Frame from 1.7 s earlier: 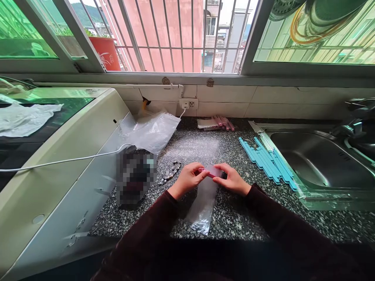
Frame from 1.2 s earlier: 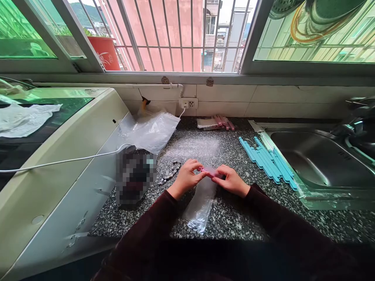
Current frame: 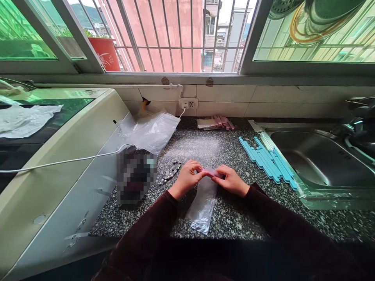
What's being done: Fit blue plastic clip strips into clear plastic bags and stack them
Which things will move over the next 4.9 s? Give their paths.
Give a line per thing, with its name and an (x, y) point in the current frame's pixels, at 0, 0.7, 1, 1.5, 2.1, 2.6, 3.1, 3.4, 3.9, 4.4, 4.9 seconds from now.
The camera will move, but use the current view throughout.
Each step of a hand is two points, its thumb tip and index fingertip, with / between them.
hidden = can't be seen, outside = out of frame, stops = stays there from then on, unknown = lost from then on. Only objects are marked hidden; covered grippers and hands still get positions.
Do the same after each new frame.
pink plastic clip strip: (209, 173) (211, 168) (215, 164) (216, 162) (212, 169) (207, 162) (208, 161) (208, 164) (217, 143) (223, 123) (225, 118)
clear plastic bag: (203, 203) (202, 194) (205, 181) (207, 184) (206, 194) (209, 185) (209, 182) (205, 186) (208, 160) (211, 134) (212, 122)
left hand: (209, 170)/(203, 175) (209, 173)/(205, 174) (206, 171)/(203, 177) (209, 175)/(206, 181) (207, 170)/(205, 172) (201, 163)/(200, 165) (201, 162)/(200, 165) (202, 163)/(200, 167) (212, 160)/(209, 163) (204, 131)/(204, 128) (202, 121)/(204, 118)
right hand: (211, 177)/(215, 179) (215, 172)/(216, 174) (219, 167)/(221, 171) (222, 166)/(220, 166) (216, 172)/(216, 171) (216, 172)/(216, 175) (218, 166)/(220, 157) (218, 166)/(217, 164) (225, 150)/(226, 150) (228, 130)/(231, 131) (225, 120)/(229, 122)

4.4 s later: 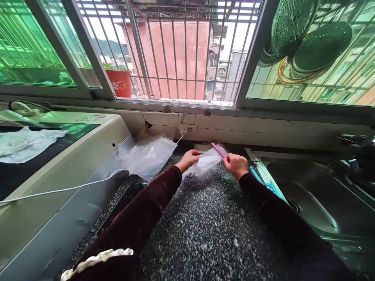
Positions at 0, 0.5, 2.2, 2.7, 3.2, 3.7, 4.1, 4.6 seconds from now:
clear plastic bag: (207, 161) (209, 148) (205, 148) stops
clear plastic bag: hidden hidden (150, 158) (159, 157) (188, 177) (207, 219) (202, 229) (204, 237)
left hand: (200, 158)/(200, 154) (200, 147)/(201, 144) (81, 268)/(95, 261) (147, 168)/(147, 159) (164, 186)/(164, 189) (184, 242)/(185, 244) (184, 260)/(187, 262) (179, 268)/(182, 265)
right hand: (224, 158)/(228, 160) (222, 148)/(226, 149) (154, 161)/(153, 161) (166, 161)/(168, 162) (206, 193)/(203, 193) (237, 252)/(234, 254) (218, 238)/(209, 232) (204, 224)/(200, 218)

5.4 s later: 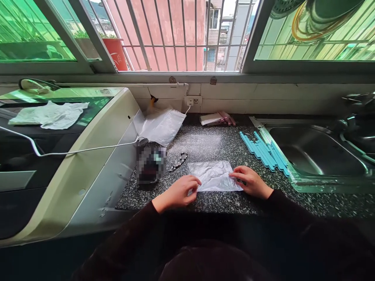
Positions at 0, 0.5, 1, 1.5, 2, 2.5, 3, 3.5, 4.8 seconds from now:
clear plastic bag: (213, 176) (212, 173) (208, 173) (210, 171) (211, 170) (209, 170) (219, 168) (214, 169) (208, 170)
left hand: (195, 192)/(195, 196) (196, 180)/(196, 182) (191, 190)/(192, 173) (191, 170)/(190, 162) (197, 177)/(197, 170) (201, 183)/(202, 177) (212, 169)/(213, 174) (214, 171)/(210, 175) (206, 150)/(203, 155)
right hand: (234, 179)/(228, 176) (233, 178)/(230, 179) (233, 175)/(233, 180) (234, 172)/(237, 178) (235, 177)/(234, 175) (234, 174)/(235, 178) (236, 169)/(234, 166) (231, 154)/(232, 158) (210, 164)/(212, 164)

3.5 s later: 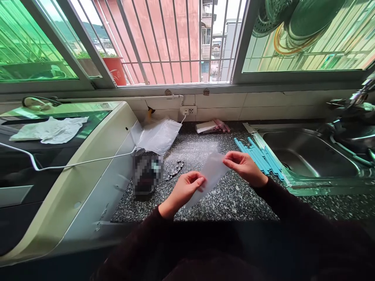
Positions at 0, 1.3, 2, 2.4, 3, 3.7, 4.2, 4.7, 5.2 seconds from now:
clear plastic bag: (209, 176) (204, 176) (203, 172) (202, 173) (202, 176) (201, 177) (199, 178) (196, 177) (196, 177)
blue plastic clip strip: hidden hidden hidden hidden (273, 160) (268, 151) (218, 148) (203, 159) (202, 163)
left hand: (208, 178)/(205, 182) (201, 157)/(199, 162) (201, 159)/(201, 162) (201, 160)/(200, 163) (202, 162)/(198, 163) (201, 161)/(201, 160) (200, 161)/(200, 162) (199, 156)/(198, 161) (198, 155)/(195, 162)
right hand: (223, 161)/(225, 164) (206, 171)/(208, 171) (208, 169)/(209, 171) (262, 156)/(261, 157) (276, 161)/(278, 164) (270, 155)/(271, 159) (224, 154)/(225, 158) (212, 165)/(214, 168) (210, 167)/(211, 168)

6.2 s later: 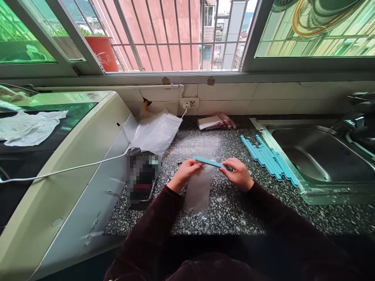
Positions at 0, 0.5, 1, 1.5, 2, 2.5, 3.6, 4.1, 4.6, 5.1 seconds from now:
blue plastic clip strip: (210, 162) (212, 164) (213, 166) (214, 168) (213, 166) (212, 166) (215, 163) (221, 163) (226, 163) (229, 161)
left hand: (205, 165)/(202, 168) (199, 155)/(201, 164) (201, 158)/(202, 165) (203, 160)/(205, 167) (202, 159)/(205, 167) (201, 160)/(204, 167) (199, 157)/(200, 166) (197, 155)/(199, 165) (194, 154)/(197, 163) (192, 154)/(195, 162)
right hand: (219, 167)/(220, 168) (219, 167)/(219, 167) (213, 169)/(214, 165) (213, 169)/(214, 168) (214, 168)/(214, 166) (214, 168)/(215, 166) (221, 164)/(218, 161) (227, 160)/(225, 158) (234, 158)/(233, 156) (242, 155)/(240, 154)

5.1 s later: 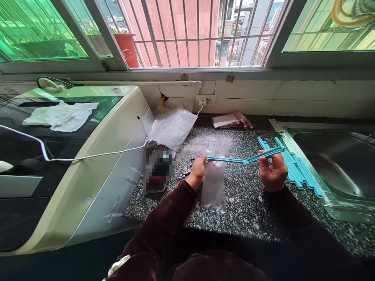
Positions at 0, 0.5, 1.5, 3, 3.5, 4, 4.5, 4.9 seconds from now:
blue plastic clip strip: (245, 162) (245, 157) (243, 155) (242, 163) (241, 164) (239, 165) (237, 163) (236, 159)
left hand: (207, 151)/(209, 160) (204, 149)/(206, 157) (201, 148)/(204, 155) (221, 162)/(221, 164) (221, 161)/(221, 163) (216, 158)/(215, 160) (213, 156)/(212, 157) (212, 155)/(210, 156)
right hand: (260, 157)/(258, 155) (266, 155)/(264, 151) (264, 156)/(261, 151) (237, 165)/(238, 163) (238, 166)/(239, 164) (237, 167)/(237, 165) (239, 166)/(241, 160) (252, 160)/(254, 156)

